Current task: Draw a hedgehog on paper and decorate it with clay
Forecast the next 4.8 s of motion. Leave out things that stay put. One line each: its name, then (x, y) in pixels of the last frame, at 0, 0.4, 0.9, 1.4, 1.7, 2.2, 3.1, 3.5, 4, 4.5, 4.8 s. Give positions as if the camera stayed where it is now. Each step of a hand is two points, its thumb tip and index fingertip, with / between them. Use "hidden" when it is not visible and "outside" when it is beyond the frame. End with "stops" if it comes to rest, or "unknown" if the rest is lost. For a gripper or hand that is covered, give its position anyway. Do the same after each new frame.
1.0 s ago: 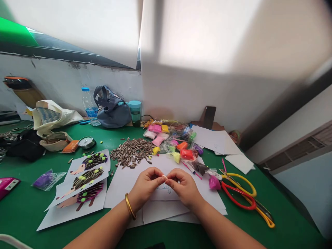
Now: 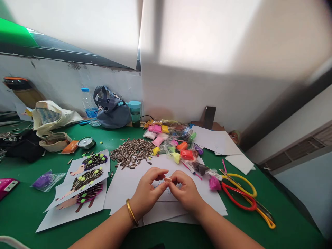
small peach clay piece: (168, 180) (165, 177) (163, 173) (166, 175) (166, 174) stops
left hand: (168, 181)/(169, 176) (164, 175)/(165, 178) (162, 173)/(162, 176) (165, 175)/(165, 174) (165, 175)/(166, 176) (165, 175)/(165, 176) (165, 174)/(164, 176) (167, 175)/(168, 168) (165, 172)/(166, 169) (165, 171)/(165, 170) (167, 174)/(170, 170)
right hand: (167, 180)/(170, 187) (163, 182)/(163, 179) (162, 178)/(164, 179) (165, 176)/(165, 179) (166, 177)/(166, 180) (167, 176)/(166, 179) (166, 176)/(166, 178) (167, 174)/(167, 177) (167, 172)/(167, 176) (165, 175)/(164, 177) (168, 175)/(168, 179)

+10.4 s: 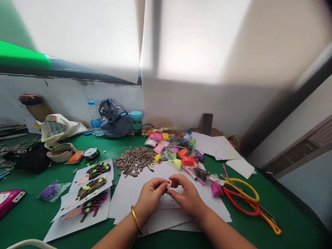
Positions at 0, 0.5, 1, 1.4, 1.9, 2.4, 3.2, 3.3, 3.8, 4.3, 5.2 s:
small peach clay piece: (169, 185) (168, 185) (171, 186) (171, 182) (168, 183) (163, 180) (164, 181) (163, 180) (164, 182) (168, 185) (171, 180)
left hand: (170, 183)/(170, 184) (170, 184)/(167, 182) (174, 184)/(171, 190) (176, 184)/(175, 186) (172, 182)/(171, 179) (166, 180)/(167, 181) (165, 179)/(167, 183) (164, 177)/(167, 181) (165, 178)/(166, 183) (171, 183)/(171, 188) (168, 181)/(167, 186)
right hand: (168, 189)/(169, 183) (169, 189)/(166, 188) (171, 189)/(166, 186) (176, 186)/(169, 175) (177, 186)/(169, 176) (175, 187)/(168, 176) (174, 184)/(166, 176) (173, 182)/(165, 175) (166, 189)/(163, 179) (168, 189)/(163, 178) (172, 181)/(169, 176)

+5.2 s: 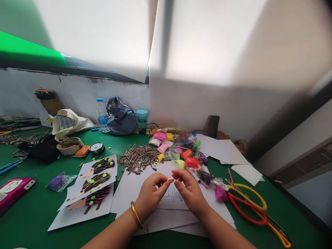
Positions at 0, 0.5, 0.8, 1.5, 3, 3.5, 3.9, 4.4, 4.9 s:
small peach clay piece: (174, 180) (172, 183) (172, 183) (171, 182) (170, 180) (170, 184) (172, 179) (171, 180) (166, 190)
left hand: (171, 181)/(170, 185) (171, 183)/(171, 184) (172, 182)/(171, 184) (170, 180)/(170, 176) (170, 179)/(169, 182) (170, 181)/(168, 183) (172, 180)/(171, 179) (169, 179)/(168, 175) (160, 186)/(164, 187)
right hand: (175, 181)/(172, 176) (172, 185)/(171, 185) (170, 184)/(170, 185) (171, 184)/(172, 188) (170, 183)/(169, 186) (170, 186)/(168, 185) (172, 180)/(172, 184) (172, 180)/(171, 181) (168, 189)/(167, 191)

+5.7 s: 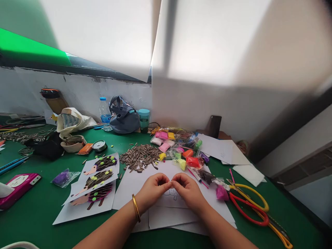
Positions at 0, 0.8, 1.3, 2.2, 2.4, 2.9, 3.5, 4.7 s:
left hand: (175, 183)/(170, 186) (174, 183)/(171, 180) (174, 183)/(167, 179) (174, 181)/(170, 178) (173, 182)/(169, 177) (175, 184)/(170, 182) (175, 184)/(170, 185) (175, 187)/(171, 180)
right hand: (172, 181)/(172, 184) (173, 182)/(173, 183) (173, 181)/(172, 183) (170, 185)/(168, 176) (170, 186)/(168, 176) (173, 181)/(173, 181) stops

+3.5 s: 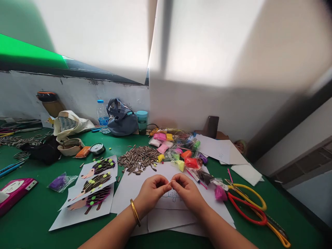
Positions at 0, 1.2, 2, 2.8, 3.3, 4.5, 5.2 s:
small peach clay piece: (170, 183) (169, 182) (171, 181) (167, 194) stops
left hand: (173, 186)/(169, 187) (173, 189)/(169, 182) (172, 183)/(169, 181) (161, 193)/(163, 186) (163, 197)/(165, 188) (158, 178)/(158, 179) (158, 189)/(164, 190)
right hand: (171, 181)/(172, 184) (172, 180)/(172, 183) (172, 180)/(174, 184) (171, 189)/(170, 191) (171, 188)/(169, 189) (182, 174)/(178, 171) (179, 188)/(171, 187)

